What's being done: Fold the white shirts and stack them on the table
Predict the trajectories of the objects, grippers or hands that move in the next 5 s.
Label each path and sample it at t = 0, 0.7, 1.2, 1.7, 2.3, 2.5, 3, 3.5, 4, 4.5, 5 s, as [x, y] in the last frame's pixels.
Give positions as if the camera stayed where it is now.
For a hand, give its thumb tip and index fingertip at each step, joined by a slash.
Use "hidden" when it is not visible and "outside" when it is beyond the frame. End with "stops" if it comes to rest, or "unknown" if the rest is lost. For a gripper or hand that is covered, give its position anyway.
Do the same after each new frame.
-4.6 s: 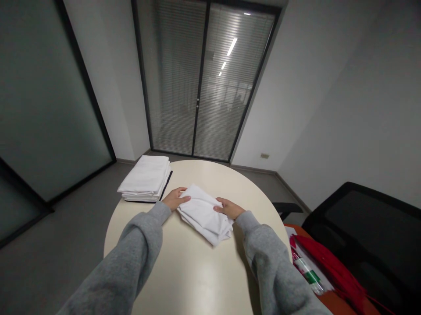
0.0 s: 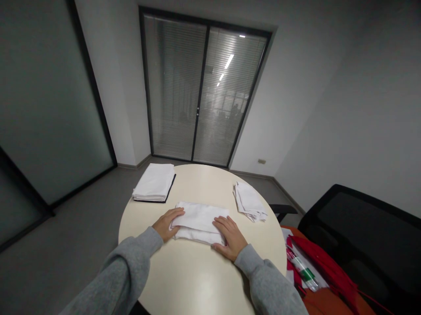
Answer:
white shirt: [200, 223] [200, 210] [203, 209] [203, 210] [205, 200] [204, 194] [199, 218] [199, 221] [200, 219] [200, 213] [202, 209]
left hand: [177, 226]/[185, 214] [192, 177]/[191, 176] unknown
right hand: [213, 247]/[212, 223] [219, 195]/[215, 195] [223, 186]/[221, 178] [210, 211]/[208, 203] [213, 195]/[214, 193] [215, 192]/[215, 190] [208, 257]/[205, 240] [211, 277]/[210, 242] [225, 270]/[218, 244] [228, 245]/[224, 239] [234, 217]/[229, 219]

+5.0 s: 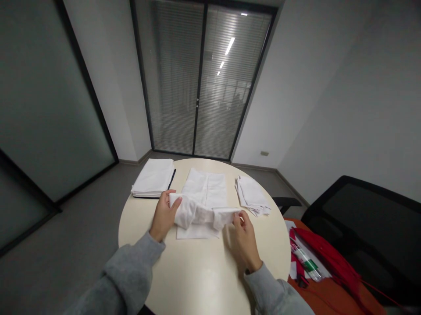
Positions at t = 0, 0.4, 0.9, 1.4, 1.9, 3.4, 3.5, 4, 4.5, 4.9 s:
white shirt: [203, 207] [203, 218] [194, 246] [191, 258] [197, 247] [186, 236] [185, 236] [188, 236] [202, 214] [194, 207]
left hand: [183, 197]/[176, 192] [182, 214]/[172, 189] [167, 251]/[157, 219] [159, 275]/[162, 254] [197, 250]/[200, 222] [155, 204]/[159, 190] [151, 205]/[155, 193] [175, 177]/[179, 171] [201, 171]/[203, 169] [186, 156]/[190, 150]
right hand: [236, 214]/[231, 216] [235, 211]/[234, 208] [222, 249]/[230, 229] [223, 274]/[223, 250] [207, 246]/[208, 224] [217, 224]/[214, 221] [219, 223]/[213, 216] [217, 215]/[213, 210] [206, 181]/[207, 177] [213, 177]/[212, 176]

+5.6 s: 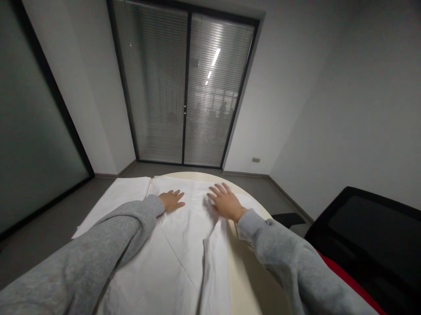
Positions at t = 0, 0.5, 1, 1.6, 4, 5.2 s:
white shirt: [181, 245] [188, 255] [186, 286] [170, 298] outside [183, 304]
left hand: [184, 204]/[184, 194] [182, 207]/[182, 191] outside/[169, 305] [155, 300]/[159, 284] outside outside/[102, 276]
right hand: [213, 206]/[208, 198] [227, 255]/[236, 253] outside/[214, 294] [161, 241]/[173, 226] outside outside/[258, 282]

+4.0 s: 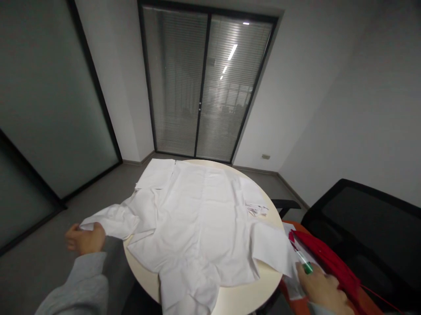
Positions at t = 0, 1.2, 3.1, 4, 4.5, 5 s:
left hand: [101, 226]/[80, 217] [155, 226]/[154, 210] unknown
right hand: [305, 257]/[312, 261] [249, 243]/[249, 227] [228, 236]/[228, 222] [228, 236]/[228, 222] unknown

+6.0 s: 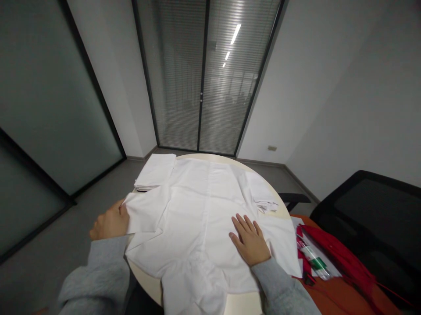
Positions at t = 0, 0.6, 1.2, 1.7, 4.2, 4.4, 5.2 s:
white shirt: [205, 226] [208, 225] [208, 226] [211, 224] [208, 210] [209, 206] [206, 214]
left hand: [124, 205]/[122, 202] [169, 200]/[166, 191] [170, 205]/[170, 203] [186, 195]/[181, 201] [200, 167]/[197, 162] [199, 167]/[199, 162] [192, 189]/[195, 182]
right hand: [233, 234]/[233, 219] [233, 234]/[233, 219] [234, 234]/[233, 219] [179, 232]/[184, 198] unknown

